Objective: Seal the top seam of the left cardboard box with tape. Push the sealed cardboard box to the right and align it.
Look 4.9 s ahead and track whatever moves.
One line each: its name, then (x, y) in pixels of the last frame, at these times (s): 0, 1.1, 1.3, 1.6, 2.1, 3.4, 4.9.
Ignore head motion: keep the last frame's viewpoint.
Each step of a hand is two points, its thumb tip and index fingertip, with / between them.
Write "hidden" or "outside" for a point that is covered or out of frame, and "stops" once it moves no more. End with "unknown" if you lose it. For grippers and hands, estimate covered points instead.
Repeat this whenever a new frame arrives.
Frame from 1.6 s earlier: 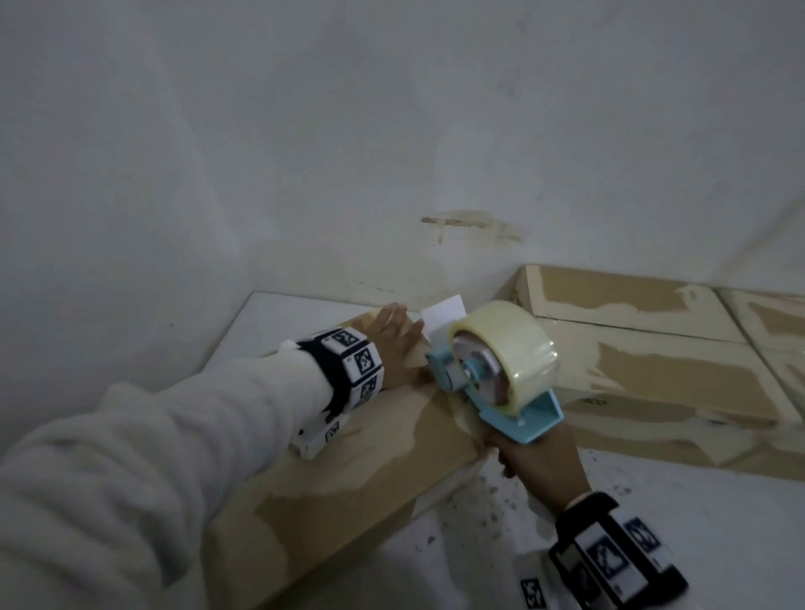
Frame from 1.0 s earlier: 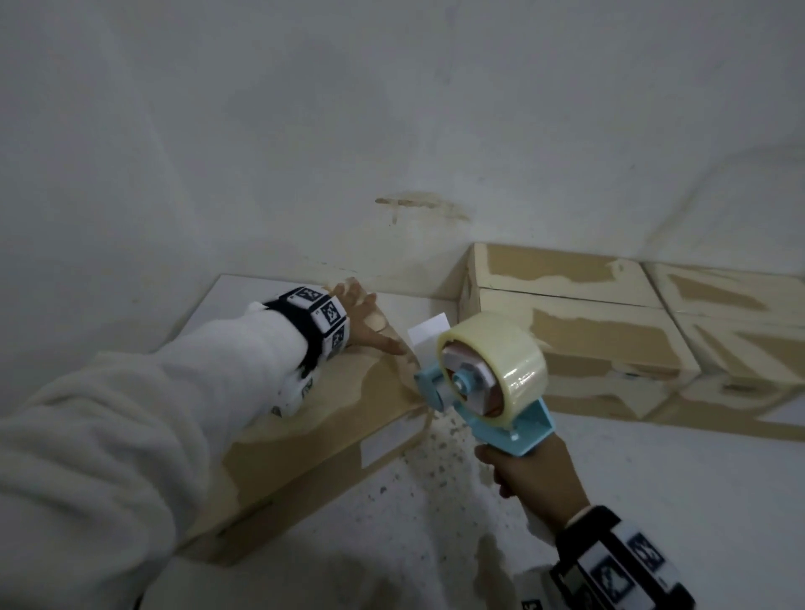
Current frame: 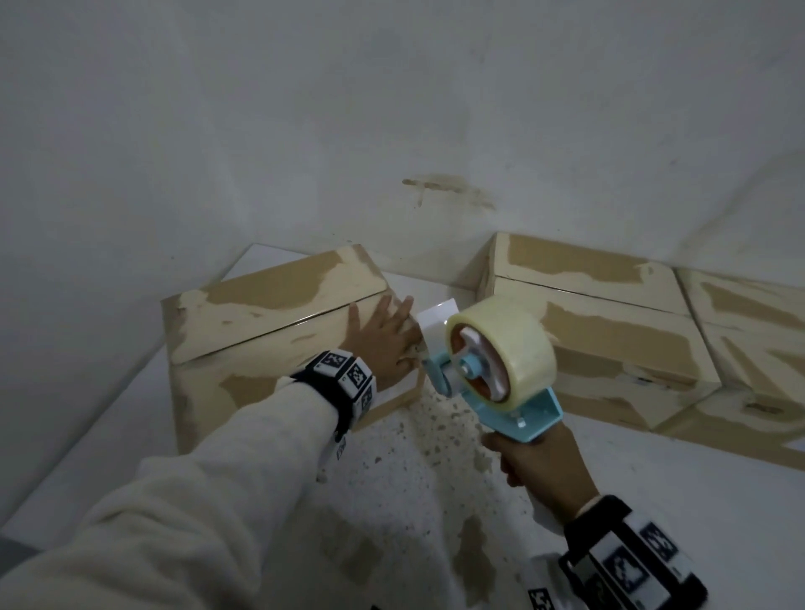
cardboard box with white label: (287, 342) (284, 341) (284, 339) (286, 338) (288, 343) (331, 334) (321, 335)
blue tape dispenser with tape roll: (494, 367) (481, 380) (479, 376) (482, 376) (500, 420) (482, 457) (482, 457)
left hand: (419, 357)/(424, 316) (427, 348)/(424, 308) (425, 349)/(423, 308) (425, 350)/(412, 299) (436, 355)/(402, 301) (390, 347)/(353, 299) (230, 328)/(239, 293)
right hand: (486, 442)/(495, 434) (470, 452)/(480, 447) (466, 445)/(480, 445) (468, 441)/(483, 442) (517, 481)/(520, 462) (459, 365)/(447, 346) (428, 336)/(426, 312)

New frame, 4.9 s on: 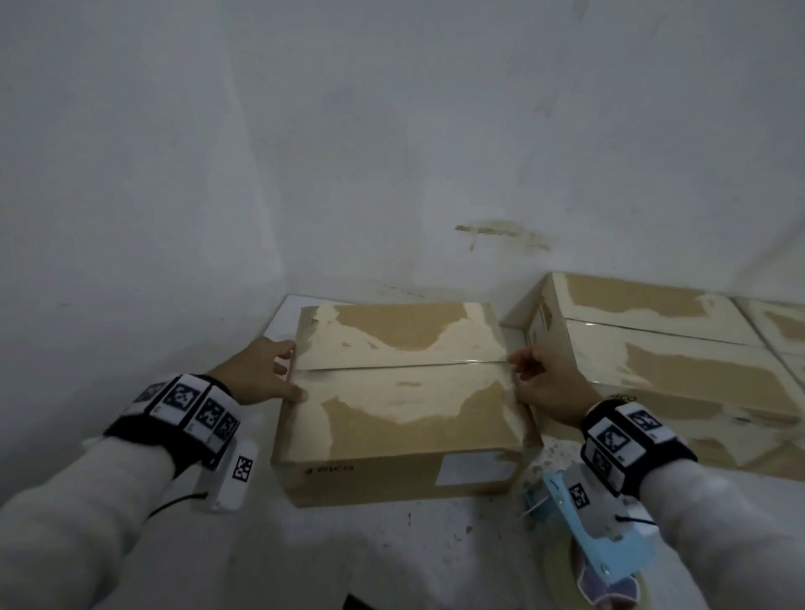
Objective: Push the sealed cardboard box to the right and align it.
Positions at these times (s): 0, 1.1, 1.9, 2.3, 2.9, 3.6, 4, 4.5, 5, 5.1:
cardboard box with white label: (402, 396) (406, 387) (410, 388) (408, 389) (401, 387) (403, 369) (402, 360) (405, 361) stops
left hand: (308, 397)/(307, 356) (316, 299)/(311, 322) (317, 299)/(315, 312) (324, 316)/(310, 312) (330, 332)/(319, 317) (334, 337)/(317, 308) (325, 338)/(319, 318) (318, 356)/(316, 339) (311, 403)/(298, 372) (303, 405)/(293, 382)
right hand: (514, 389)/(510, 364) (494, 309)/(487, 301) (490, 308)/(475, 301) (492, 316)/(495, 301) (471, 323)/(481, 327) (478, 331)/(487, 315) (479, 328)/(489, 328) (489, 370)/(486, 366) (490, 421)/(503, 377) (492, 422)/(506, 381)

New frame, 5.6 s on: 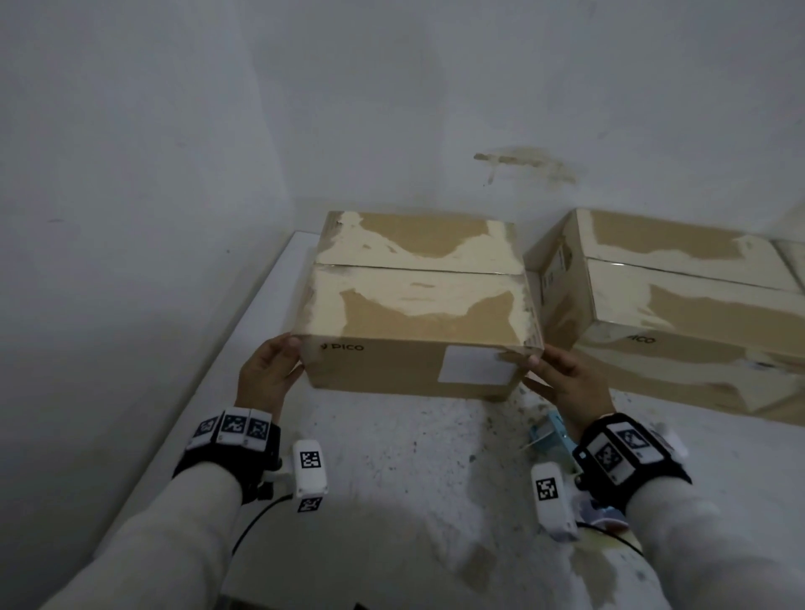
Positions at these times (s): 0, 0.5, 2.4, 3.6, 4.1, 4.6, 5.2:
left hand: (291, 342)/(299, 342) (290, 342)/(285, 350) (304, 310)/(302, 296) (335, 275)/(320, 246) (421, 299)/(395, 260) (381, 297)/(348, 258) (361, 294)/(323, 255)
right hand: (527, 359)/(525, 347) (540, 359)/(555, 367) (532, 329)/(521, 344) (513, 291)/(528, 272) (399, 298)/(402, 263) (467, 301)/(493, 265) (474, 304)/(516, 266)

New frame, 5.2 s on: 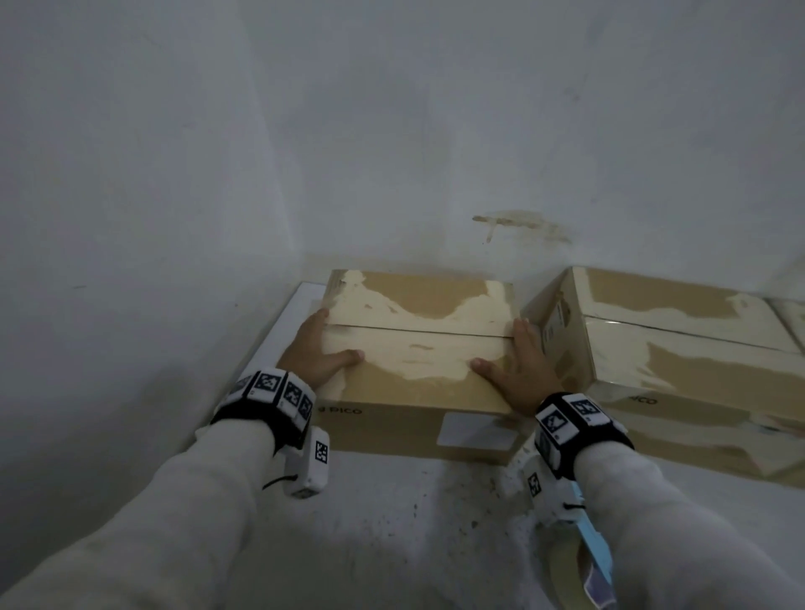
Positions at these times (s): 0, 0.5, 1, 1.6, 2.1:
cardboard box with white label: (419, 362) (423, 366) (468, 334) (475, 327) (488, 332)
left hand: (362, 351)/(326, 311) (405, 437)/(384, 340) (444, 382)/(433, 304) (442, 374)/(435, 298) (583, 395)/(558, 342)
right hand: (473, 362)/(514, 324) (451, 430)/(477, 348) (503, 380)/(517, 319) (497, 379)/(519, 314) (599, 394)/(592, 374)

